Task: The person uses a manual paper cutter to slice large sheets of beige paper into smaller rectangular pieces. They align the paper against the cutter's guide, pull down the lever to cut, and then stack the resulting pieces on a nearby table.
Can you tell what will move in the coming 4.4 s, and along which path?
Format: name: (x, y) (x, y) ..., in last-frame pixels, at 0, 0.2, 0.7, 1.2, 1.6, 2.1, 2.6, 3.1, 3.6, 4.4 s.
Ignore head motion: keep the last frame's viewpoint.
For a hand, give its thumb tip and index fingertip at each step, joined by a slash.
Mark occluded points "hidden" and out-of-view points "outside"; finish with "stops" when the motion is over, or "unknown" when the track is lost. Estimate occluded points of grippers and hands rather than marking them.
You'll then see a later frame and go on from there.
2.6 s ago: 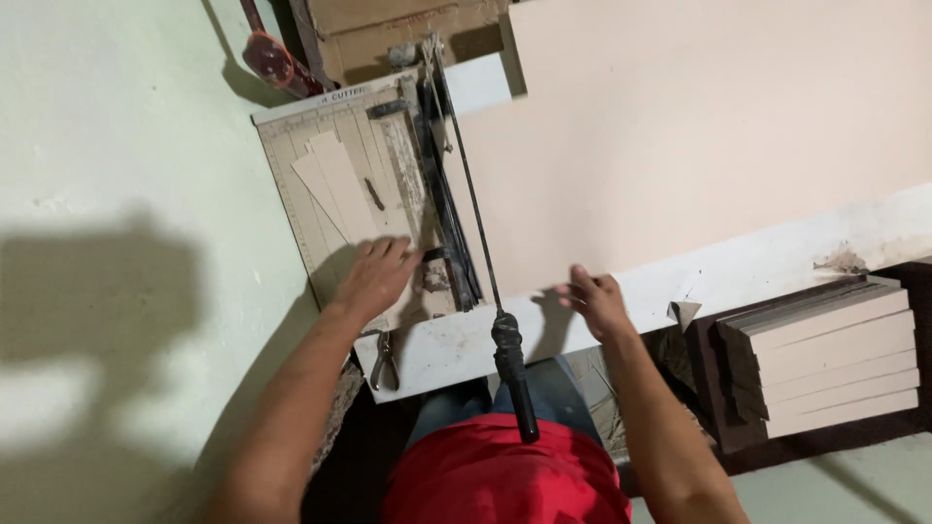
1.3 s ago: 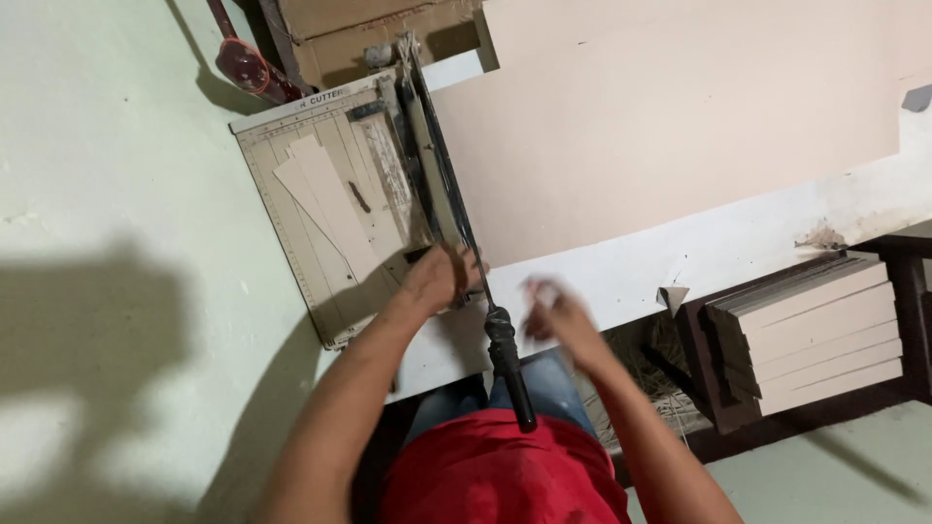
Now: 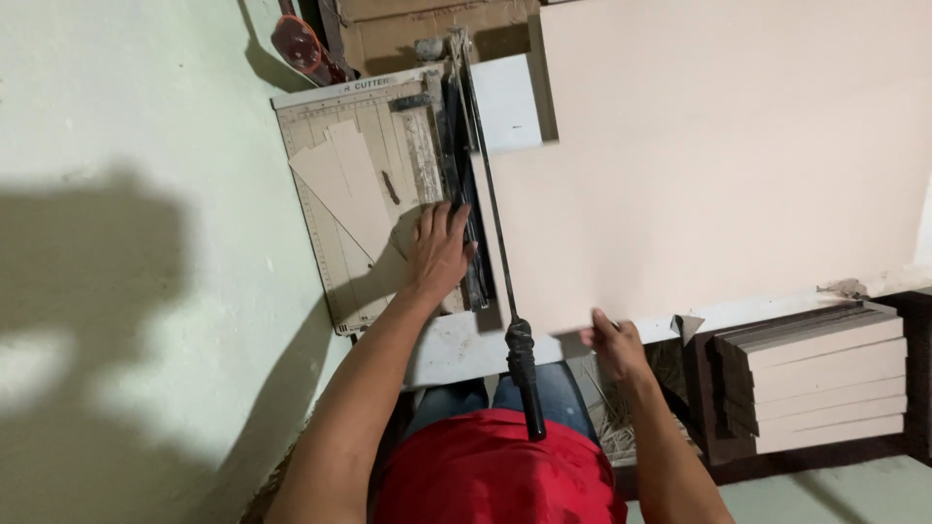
large beige paper sheet: (699, 218) (689, 174) (678, 164) (678, 164) (678, 164) (694, 168) (669, 167) (682, 171) stops
cutter blade lever with black handle: (504, 262) (504, 262) (504, 262) (498, 246) (500, 256) (504, 264) (504, 264) (498, 244) (492, 222) (501, 256)
beige paper strip: hidden hidden hidden hidden (473, 185) (447, 191) (378, 187) stops
left hand: (474, 239)/(466, 205) (486, 250)/(469, 201) (478, 258)/(466, 193) (478, 261)/(465, 198) (493, 246)/(479, 207) (449, 286)/(442, 290) (465, 262)/(458, 220) (481, 270)/(466, 197) (480, 264)/(466, 196) (475, 233)/(481, 242)
right hand: (594, 312)/(594, 328) (572, 279)/(568, 294) (530, 304)/(533, 292) (501, 360)/(514, 311) (493, 375)/(535, 303) (617, 250)/(616, 272) (572, 261)/(565, 278) (486, 377)/(524, 309) (506, 357)/(522, 310) (555, 310)/(562, 285)

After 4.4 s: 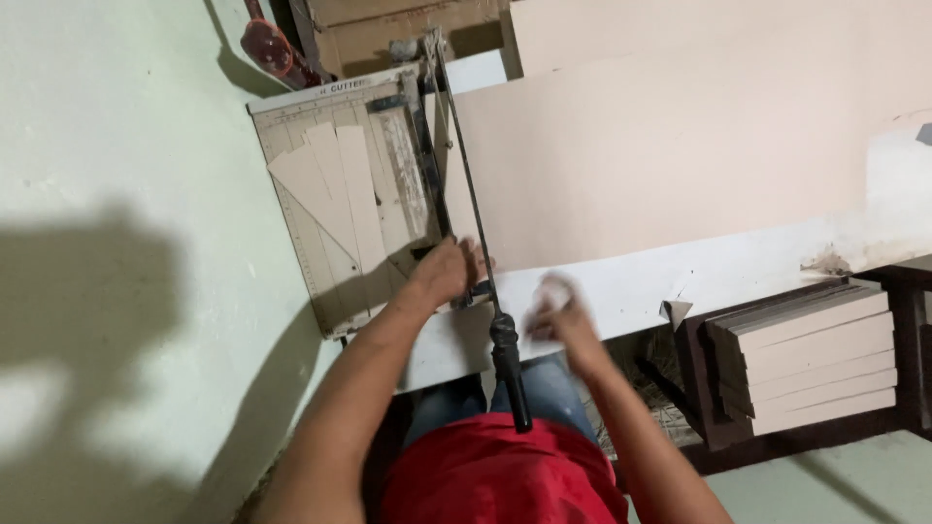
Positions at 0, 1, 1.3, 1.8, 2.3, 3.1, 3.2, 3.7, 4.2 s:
large beige paper sheet: (663, 157) (645, 161) (642, 156) (645, 159) (654, 165) (629, 155) (628, 151) (628, 151) (637, 154)
cutter blade lever with black handle: (485, 250) (485, 250) (485, 250) (476, 228) (482, 249) (482, 249) (482, 249) (477, 222) (483, 248)
beige paper strip: (454, 178) (354, 191) (354, 191) (354, 191) (354, 191) hidden hidden hidden hidden
beige paper strip: hidden hidden hidden (451, 176) (447, 190) (350, 189) (350, 189) hidden hidden
left hand: (457, 230)/(463, 239) (411, 267)/(417, 257) (467, 261)/(450, 194) (465, 264)/(447, 195) (458, 254)/(472, 252) (464, 262)/(448, 196) (462, 262)/(445, 195) (464, 263)/(447, 192) (469, 285)/(464, 296)
right hand: (538, 301)/(545, 276) (556, 250)/(552, 272) (548, 252)/(543, 277) (496, 352)/(502, 301) (563, 273)/(572, 273) (548, 252)/(542, 279) (533, 270)/(534, 286) (501, 345)/(500, 296) (568, 262)/(575, 267)

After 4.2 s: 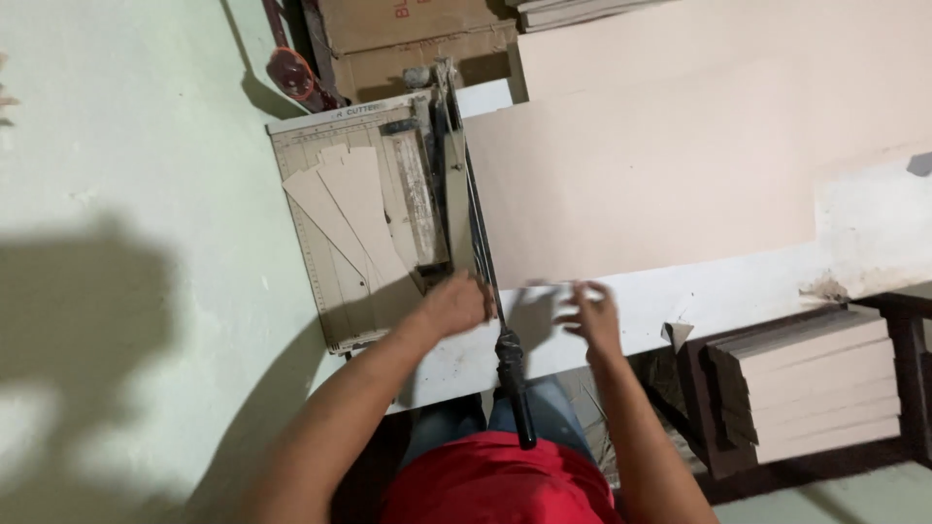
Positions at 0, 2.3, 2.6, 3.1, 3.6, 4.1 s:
large beige paper sheet: (641, 180) (633, 183) (633, 183) (725, 206) (746, 216) (674, 206)
bunch of beige paper strips: (345, 213) (345, 213) (345, 213) (357, 194) (358, 198) (361, 207)
beige paper strip: hidden (414, 229) (373, 206) hidden hidden hidden
left hand: (476, 304)/(470, 314) (460, 318)/(457, 324) (417, 303)/(412, 282) (389, 225)/(349, 209) (401, 245)/(345, 228) (389, 273)/(347, 261)
right hand: (574, 282)/(580, 288) (573, 326)/(569, 318) (626, 277)/(638, 289) (823, 295)/(831, 324) (897, 79)/(907, 42) (632, 301)/(642, 317)

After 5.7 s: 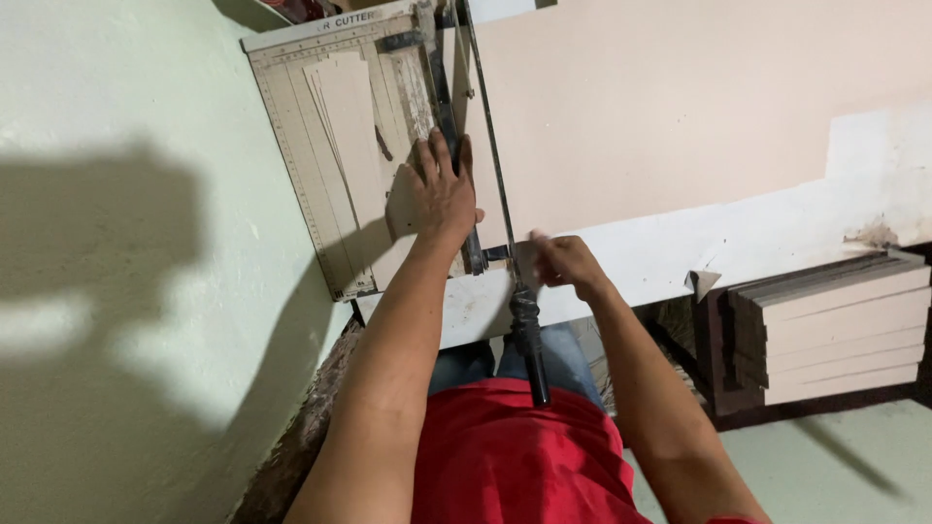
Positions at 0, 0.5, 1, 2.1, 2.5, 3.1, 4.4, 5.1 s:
cutter blade lever with black handle: (505, 211) (499, 179) (507, 215) (507, 215) (496, 184) (508, 219) (499, 196) (499, 196)
beige paper strip: hidden (474, 126) (470, 140) (343, 150) (343, 150) (343, 150) hidden hidden
beige paper strip: hidden hidden hidden hidden (473, 133) (471, 138) (356, 136) (356, 136)
left hand: (481, 215)/(462, 142) (481, 214)/(465, 142) (471, 200)/(486, 195) (480, 229)/(464, 153) (480, 228)/(466, 151) (480, 209)/(480, 214) (477, 220)/(463, 149) (479, 218)/(482, 157)
right hand: (536, 230)/(536, 262) (507, 307)/(522, 273) (545, 284)/(535, 268) (548, 234)/(550, 261) (513, 322)/(524, 272) (574, 259)/(560, 263) (502, 335)/(525, 279) (504, 345)/(538, 276)

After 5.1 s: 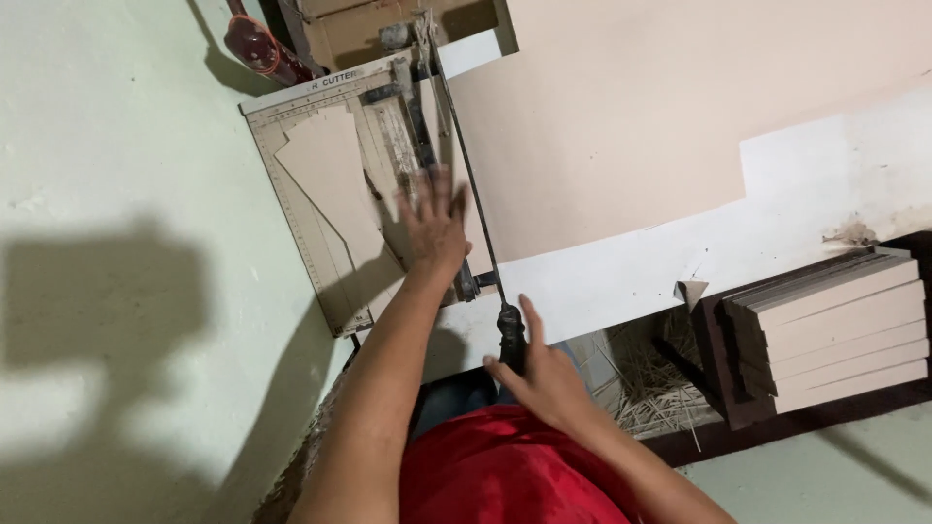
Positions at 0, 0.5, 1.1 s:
large beige paper sheet: (603, 143) (603, 143) (577, 149)
cutter blade lever with black handle: (482, 221) (490, 240) (490, 240)
beige paper strip: (450, 157) (399, 193) (352, 172)
left hand: (467, 244)/(465, 187) (457, 290)/(454, 293) (379, 202)/(325, 175)
right hand: (494, 361)/(523, 293) (581, 245)/(599, 254) (563, 243)/(560, 260)

